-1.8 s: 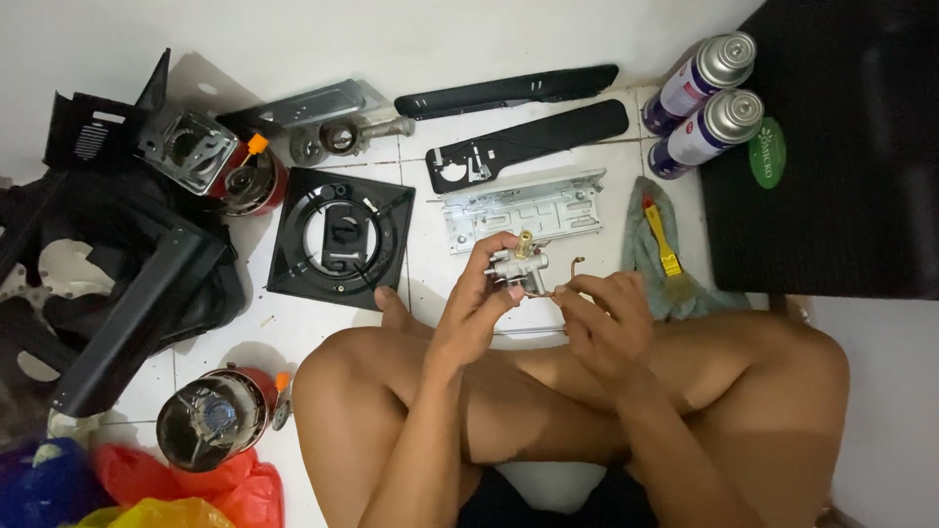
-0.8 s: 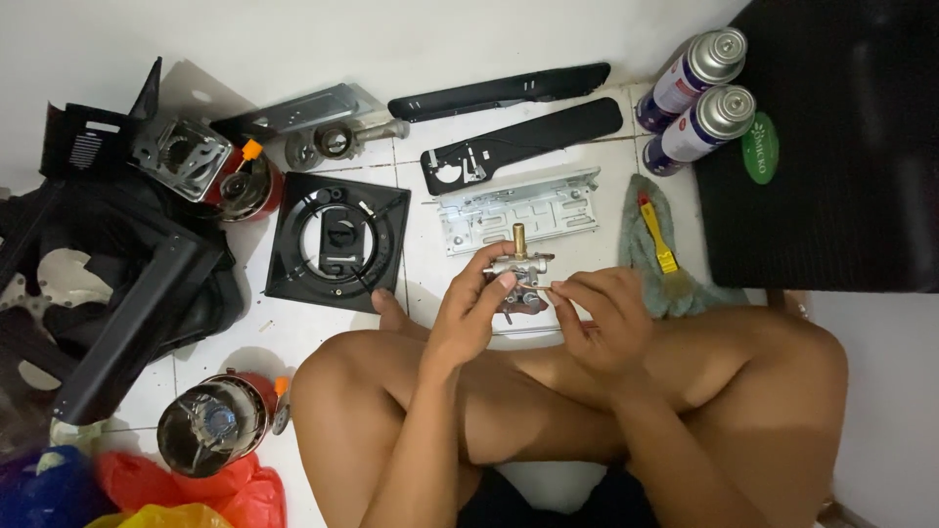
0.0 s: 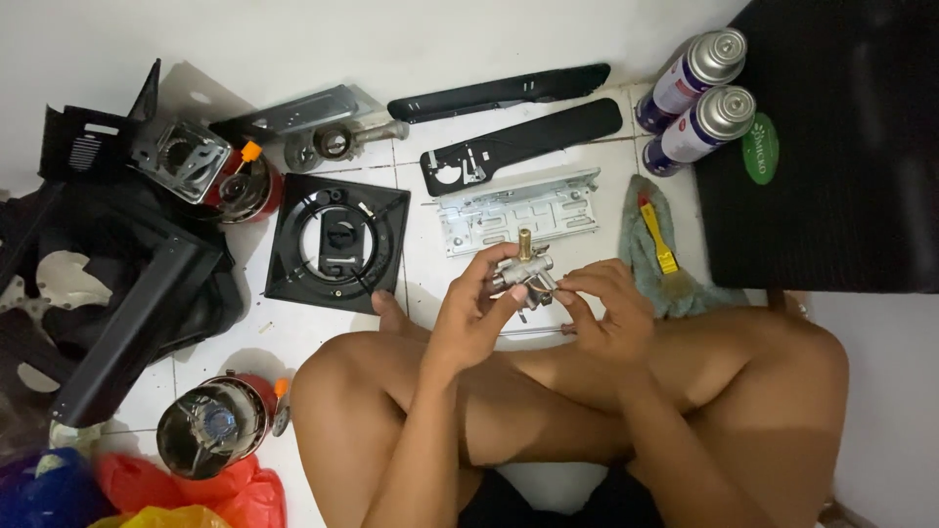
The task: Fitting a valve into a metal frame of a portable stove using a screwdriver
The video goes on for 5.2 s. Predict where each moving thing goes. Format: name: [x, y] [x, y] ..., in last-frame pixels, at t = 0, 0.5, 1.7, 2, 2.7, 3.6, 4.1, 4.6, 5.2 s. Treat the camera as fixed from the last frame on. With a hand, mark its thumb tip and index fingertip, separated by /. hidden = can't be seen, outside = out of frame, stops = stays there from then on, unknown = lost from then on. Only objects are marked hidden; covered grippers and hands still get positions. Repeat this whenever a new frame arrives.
right hand: [560, 286]/[556, 285] [554, 292]/[555, 292] [541, 299]/[541, 294] [550, 294]/[547, 287] [539, 294]/[536, 272] [540, 294]/[540, 279] [561, 293]/[557, 289] stops

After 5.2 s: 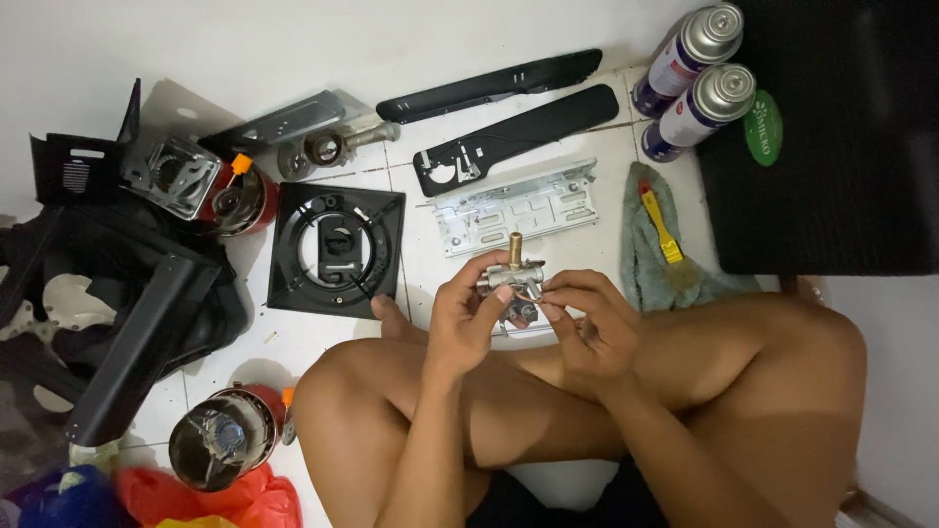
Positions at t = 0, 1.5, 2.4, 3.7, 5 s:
metal gas valve with brass stem and copper tube: [515, 279] [411, 244] [422, 248] [415, 256] [425, 244]
long red-handled screwdriver: [552, 332] [552, 332] [552, 332] [552, 332] [594, 311]
left hand: [507, 289]/[513, 259] [392, 251]/[395, 224] [407, 249]/[411, 229] [407, 252]/[404, 231] [408, 243]/[411, 226]
right hand: [546, 298]/[544, 300] [476, 228]/[473, 225] [465, 295]/[458, 298] [428, 333]/[412, 311] [601, 321]/[616, 309]

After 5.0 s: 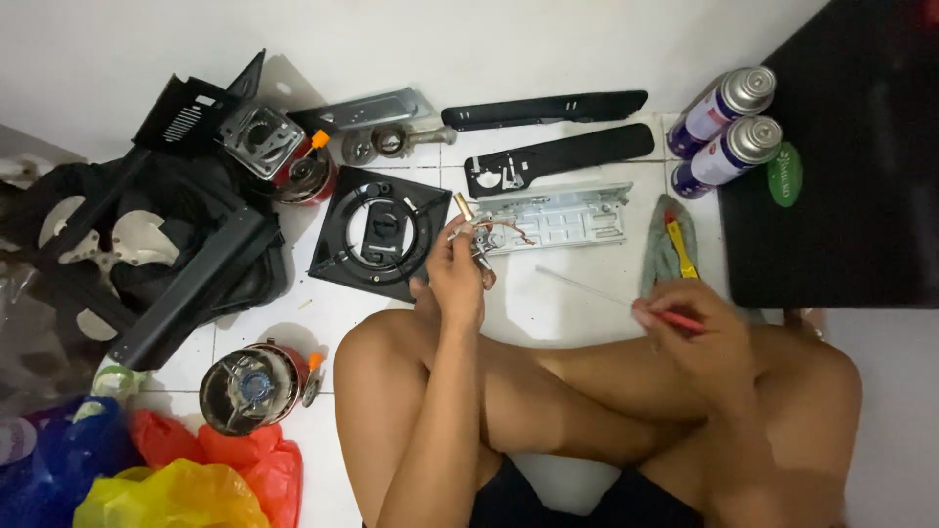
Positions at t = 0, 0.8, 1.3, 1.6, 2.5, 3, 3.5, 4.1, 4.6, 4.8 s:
metal gas valve with brass stem and copper tube: [477, 235] [484, 235] [484, 234] [487, 234] [497, 236] [540, 249] [548, 256] [540, 252] stops
long red-handled screwdriver: [634, 305] [607, 330] [605, 330] [602, 331] [627, 309] [720, 306] [700, 319] [669, 337] [659, 340] [657, 341]
left hand: [464, 230]/[466, 218] [476, 232]/[474, 219] [478, 231]/[476, 217] [481, 232]/[478, 216] [490, 231]/[487, 217] [533, 253]/[536, 226] [543, 264]/[546, 235] [537, 263]/[534, 230] stops
right hand: [635, 320]/[650, 309] [627, 347]/[655, 337] [623, 347]/[646, 340] [622, 343]/[641, 341] [660, 329]/[664, 310] [753, 324]/[776, 307] [721, 338]/[747, 334] [677, 369]/[712, 357] [662, 389]/[695, 363] [660, 384]/[684, 360]

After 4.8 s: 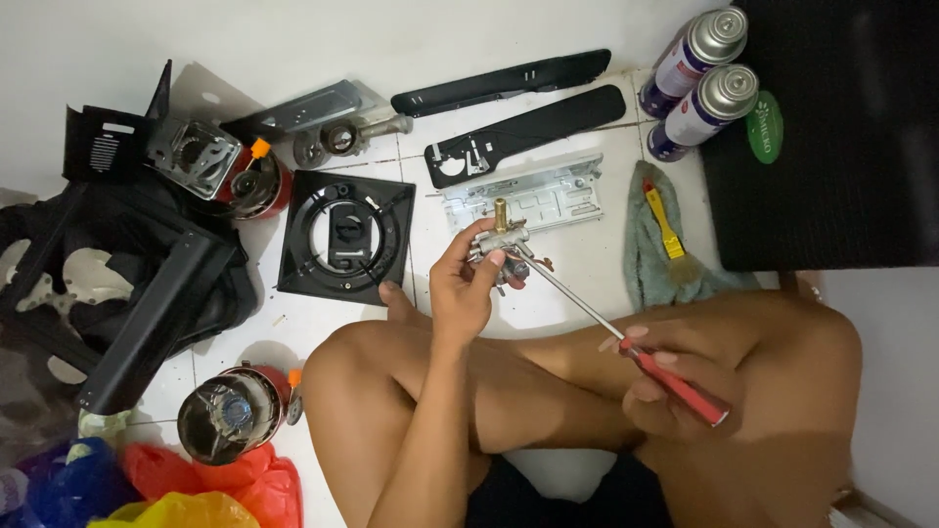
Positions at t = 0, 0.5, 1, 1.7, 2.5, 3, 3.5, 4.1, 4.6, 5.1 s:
metal gas valve with brass stem and copper tube: [503, 245] [502, 244] [494, 241] [467, 227] [469, 236] [470, 235] [465, 235] [464, 234] [456, 239] [455, 244]
long red-handled screwdriver: [624, 340] [623, 338] [611, 331] [580, 304] [578, 311] [571, 310] [555, 315] [555, 321] [539, 327] [537, 321]
left hand: [501, 257]/[494, 221] [495, 252]/[493, 221] [492, 251]/[484, 215] [469, 245]/[449, 209] [476, 250]/[462, 212] [477, 250]/[465, 215] [473, 260]/[464, 218] [470, 260]/[463, 217] [457, 237]/[463, 224] [432, 238]/[464, 225]
right hand: [631, 384]/[655, 358] [641, 371]/[655, 347] [612, 362]/[635, 342] [593, 318]/[599, 317] [602, 318]/[589, 335] [590, 314]/[581, 337] [565, 335]/[571, 321] [564, 340]/[563, 329] [560, 337]/[541, 351] [540, 341]/[543, 321]

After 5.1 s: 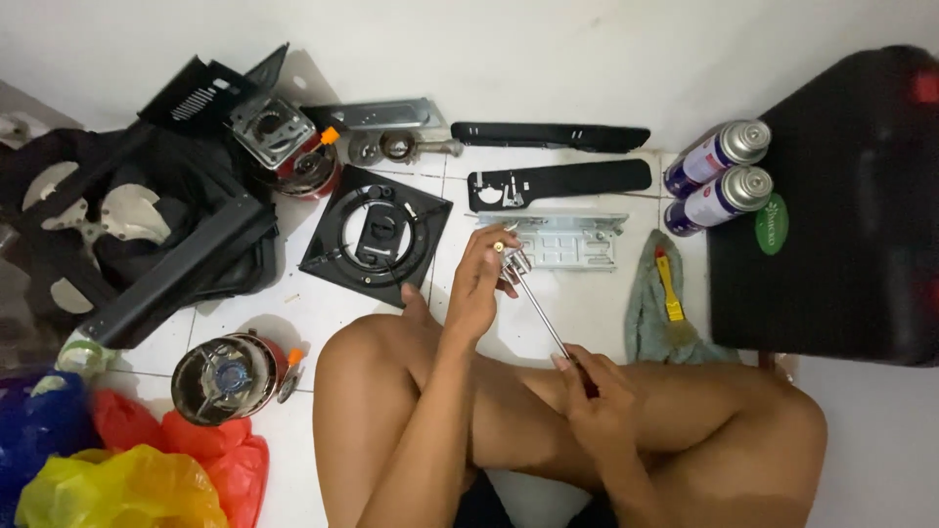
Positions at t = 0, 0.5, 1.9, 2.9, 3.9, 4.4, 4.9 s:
metal gas valve with brass stem and copper tube: [509, 260] [509, 257] [509, 265] [515, 264] [508, 283] [462, 262] [463, 255]
long red-handled screwdriver: [562, 346] [552, 352] [545, 353] [548, 352] [551, 361] [571, 337] [554, 288]
left hand: [492, 249]/[518, 246] [499, 244]/[523, 251] [494, 245]/[520, 262] [496, 241]/[520, 250] [493, 255]/[516, 266] [464, 264]/[458, 235] [441, 235]/[450, 221]
right hand: [562, 365]/[568, 348] [569, 361]/[546, 364] [553, 372]/[536, 370] [556, 358]/[535, 364] [563, 364]/[541, 369] [583, 366]/[574, 338] [553, 306]/[555, 290]

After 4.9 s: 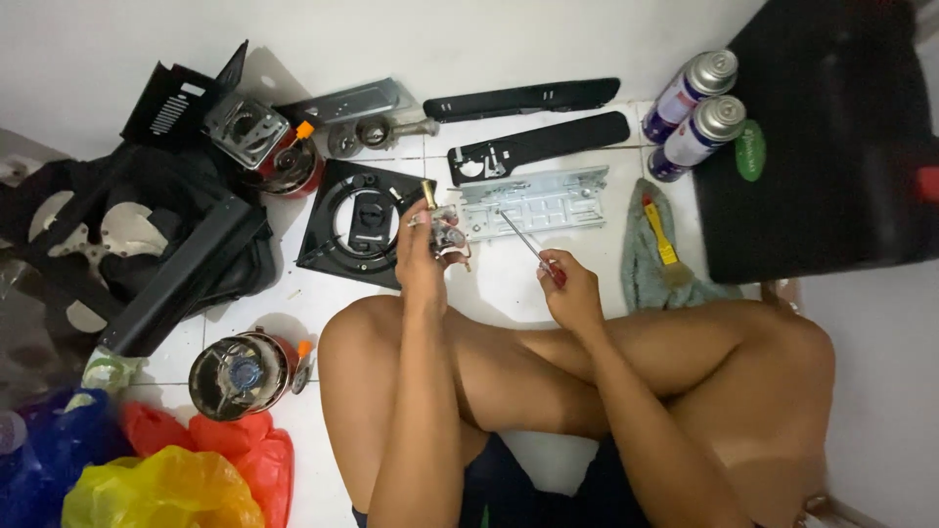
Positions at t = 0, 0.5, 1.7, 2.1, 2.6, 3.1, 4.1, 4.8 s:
metal gas valve with brass stem and copper tube: [442, 230] [446, 232] [478, 254] [481, 253] [490, 269] [507, 279] [508, 280] [486, 265]
long red-handled screwdriver: [538, 255] [531, 258] [558, 282] [558, 282] [607, 260] [650, 267] [642, 264] [598, 278]
left hand: [417, 212]/[427, 200] [419, 209]/[433, 204] [480, 221]/[491, 224] [483, 223]/[491, 225] [498, 244]/[503, 248] [525, 269]/[528, 268] [525, 278]/[530, 270] [503, 254]/[503, 249]
right hand: [540, 273]/[541, 257] [538, 278]/[537, 262] [574, 302]/[564, 280] [571, 301]/[563, 278] [632, 279]/[624, 256] [696, 262]/[674, 248] [688, 260]/[665, 251] [611, 292]/[614, 278]

